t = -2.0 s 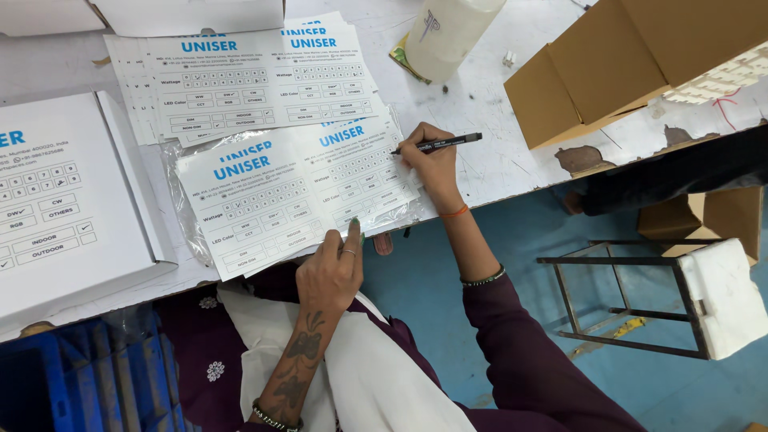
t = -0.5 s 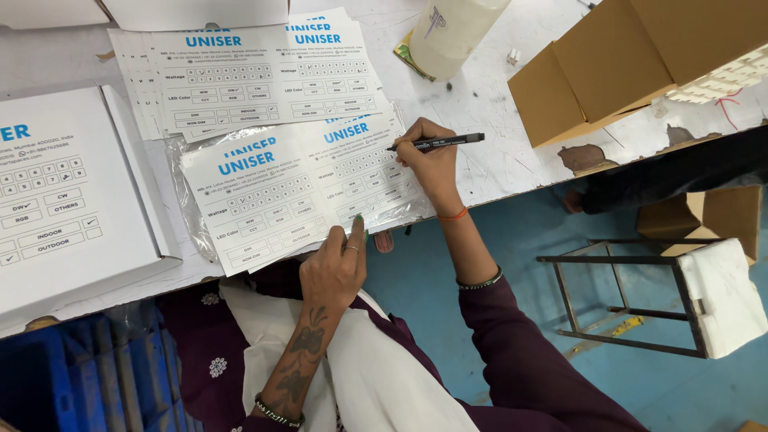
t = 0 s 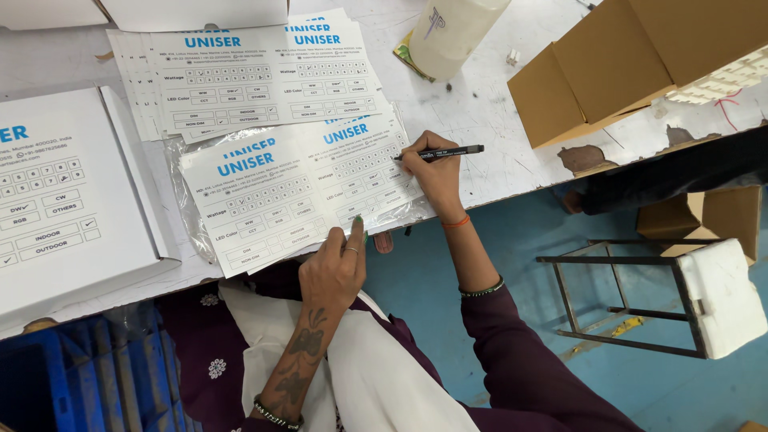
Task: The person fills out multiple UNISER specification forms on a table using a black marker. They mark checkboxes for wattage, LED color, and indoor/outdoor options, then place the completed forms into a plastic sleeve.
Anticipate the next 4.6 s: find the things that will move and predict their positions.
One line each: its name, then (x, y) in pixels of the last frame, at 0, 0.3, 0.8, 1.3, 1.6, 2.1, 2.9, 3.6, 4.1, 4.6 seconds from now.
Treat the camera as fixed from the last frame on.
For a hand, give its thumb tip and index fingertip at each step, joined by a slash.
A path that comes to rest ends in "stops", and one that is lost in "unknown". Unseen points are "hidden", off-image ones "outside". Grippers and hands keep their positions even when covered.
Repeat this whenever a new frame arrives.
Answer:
black marker: (440, 154) (437, 153) (442, 153) (414, 147) (398, 153) (392, 154) (382, 121) (402, 128) (402, 124) (398, 122)
left hand: (360, 238)/(358, 219) (361, 238)/(357, 219) (361, 239)/(357, 220) (361, 237)/(358, 218) (361, 237)/(358, 218) (362, 240)/(359, 218) (357, 206)/(353, 210) outside unknown
right hand: (406, 155)/(408, 157) (405, 155)/(406, 156) (411, 152)/(411, 156) (382, 151)/(381, 151) (364, 161)/(364, 161) (356, 161)/(357, 160) (361, 130)/(365, 133) (381, 126)/(383, 130) (387, 123)/(383, 127) (378, 107)/(378, 116)

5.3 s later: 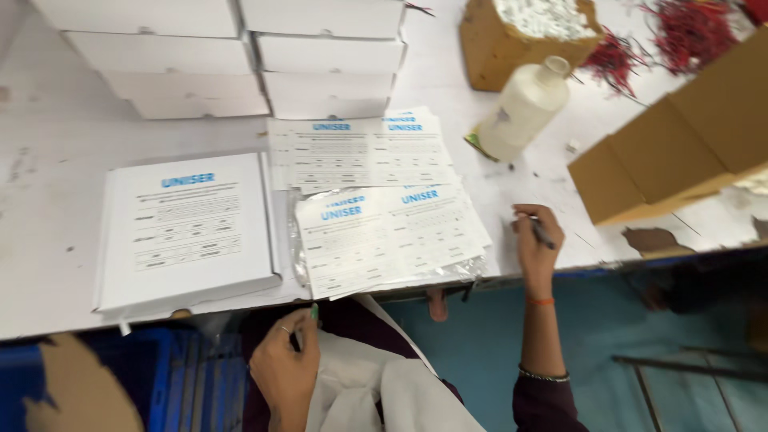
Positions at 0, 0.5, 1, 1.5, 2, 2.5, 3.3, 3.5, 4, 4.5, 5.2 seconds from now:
black marker: (539, 230) (515, 241) (520, 235) (521, 235) (549, 240) (546, 239) (534, 239) (518, 238) (500, 255) (497, 258) (472, 229)
UNISER form sheet: (391, 240) (394, 241) (397, 243) (409, 250) (420, 188) (372, 155) (377, 142) stops
left hand: (308, 315)/(303, 311) (324, 287)/(309, 302) (303, 293)/(297, 293) (320, 291)/(317, 291) (311, 213)/(317, 231) (300, 183)/(286, 169) (439, 259)/(434, 244) (439, 262)/(433, 246) (433, 269)/(437, 256) (435, 279)/(429, 268) (358, 261)/(354, 250)
right hand: (523, 214)/(518, 208) (496, 219)/(497, 219) (496, 213)/(492, 214) (495, 210)/(491, 213) (530, 205)/(520, 206) (526, 204)/(516, 208) (533, 206)/(506, 214) (490, 220)/(487, 226) (469, 249)/(468, 247) (465, 256)/(464, 257) (441, 230)/(438, 227)

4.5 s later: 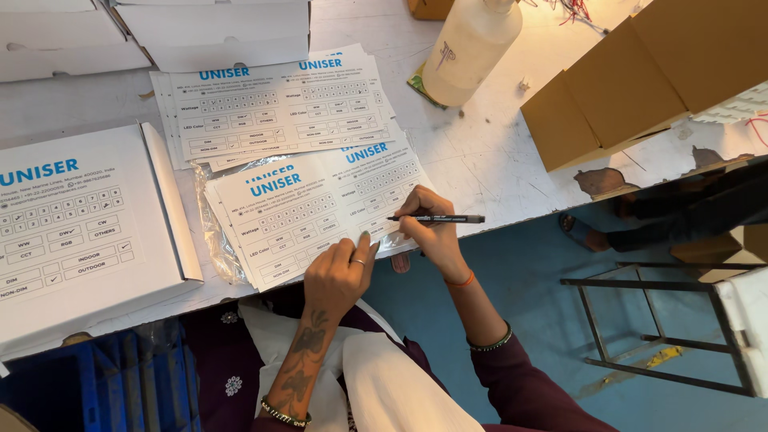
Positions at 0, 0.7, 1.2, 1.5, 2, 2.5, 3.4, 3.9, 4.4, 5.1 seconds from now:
black marker: (437, 218) (407, 192) (351, 179) (343, 185) (348, 189) (349, 189) (388, 185) (399, 192) stops
left hand: (374, 246)/(366, 236) (286, 240)/(279, 228) (287, 235)/(279, 225) (297, 235)/(288, 219) (296, 238)/(288, 223) (298, 239)/(290, 224) (294, 241)/(286, 227) stops
right hand: (404, 219)/(403, 220) (375, 195)/(371, 192) (317, 185)/(313, 187) (313, 195)/(313, 196) (315, 200)/(321, 202) (317, 201)/(325, 203) (356, 187)/(362, 194) (366, 190)/(373, 198) stops

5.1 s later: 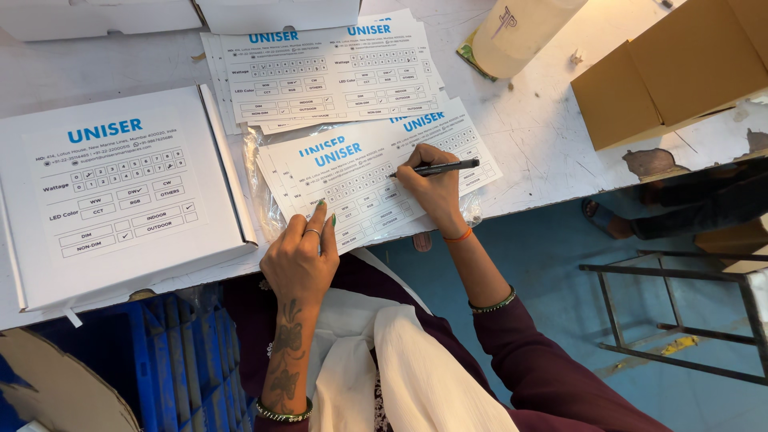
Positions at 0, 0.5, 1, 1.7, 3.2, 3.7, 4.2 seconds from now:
black marker: (436, 169) (412, 201) (426, 187) (422, 187) (419, 218) (466, 197) (455, 199)
right hand: (404, 169)/(409, 177) (382, 206)/(382, 208) (393, 189)/(398, 195) (387, 189)/(394, 194) (387, 225)/(390, 226) (434, 194)/(433, 200) (425, 201)/(426, 206)

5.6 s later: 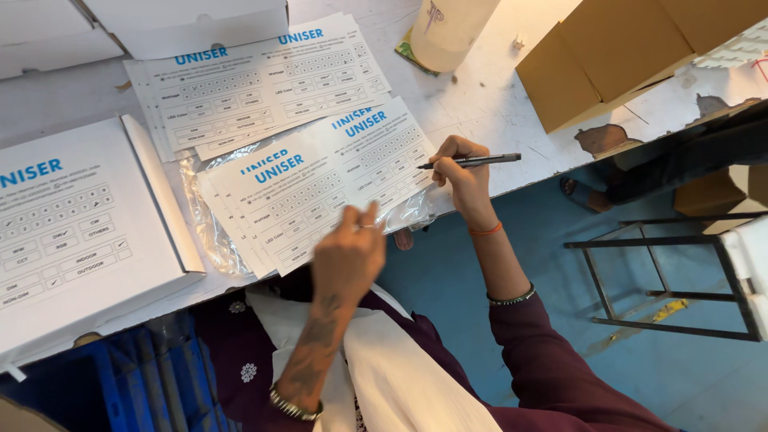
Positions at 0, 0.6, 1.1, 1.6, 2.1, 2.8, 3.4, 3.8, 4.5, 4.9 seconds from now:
black marker: (470, 162) (449, 185) (446, 185) (476, 161) (477, 163) (476, 163) (459, 162) (443, 158) (440, 154) (458, 144)
left hand: (377, 225)/(372, 205) (407, 228)/(399, 208) (407, 228)/(398, 207) (404, 227)/(402, 202) (398, 235)/(413, 198) (398, 234)/(413, 197) (406, 232)/(415, 194) (409, 235)/(415, 193) (409, 233)/(415, 193) (403, 228)/(413, 192)
right hand: (440, 160)/(441, 168) (419, 193)/(424, 195) (417, 193)/(421, 195) (447, 163)/(449, 170) (445, 163)/(453, 172) (444, 162)/(450, 170) (429, 162)/(433, 170) (412, 158)/(419, 166) (408, 155)/(414, 162) (427, 138)/(431, 148)

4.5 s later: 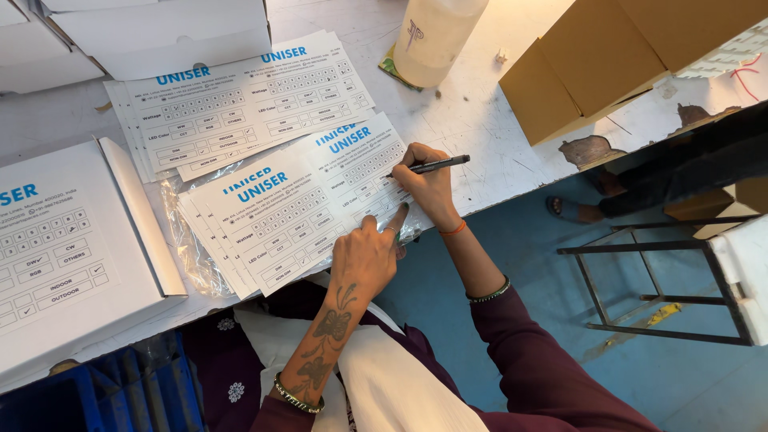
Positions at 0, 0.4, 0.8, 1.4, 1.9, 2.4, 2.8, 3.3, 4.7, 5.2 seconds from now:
black marker: (430, 167) (447, 156) (447, 146) (440, 146) (449, 144) (409, 154) (405, 156) (402, 155) (473, 167) (472, 166)
UNISER form sheet: (326, 203) (326, 203) (326, 203) (326, 203) (326, 203) (326, 203) (326, 203) (326, 203) (290, 180) (265, 99)
left hand: (400, 246)/(405, 205) (394, 241)/(404, 204) (391, 240)/(402, 205) (392, 239)/(403, 204) (396, 241)/(402, 203) (396, 242)/(406, 203) (395, 241)/(407, 204) (396, 242)/(405, 203) (284, 224)/(286, 221) (241, 161)/(248, 143)
right hand: (398, 168)/(404, 174) (416, 151)/(420, 160) (416, 144)/(422, 153) (411, 148)/(418, 155) (414, 136)/(418, 145) (375, 157)/(383, 163) (373, 161)/(381, 167) (370, 160)/(377, 165) (448, 153)/(445, 160) (447, 152)/(445, 157)

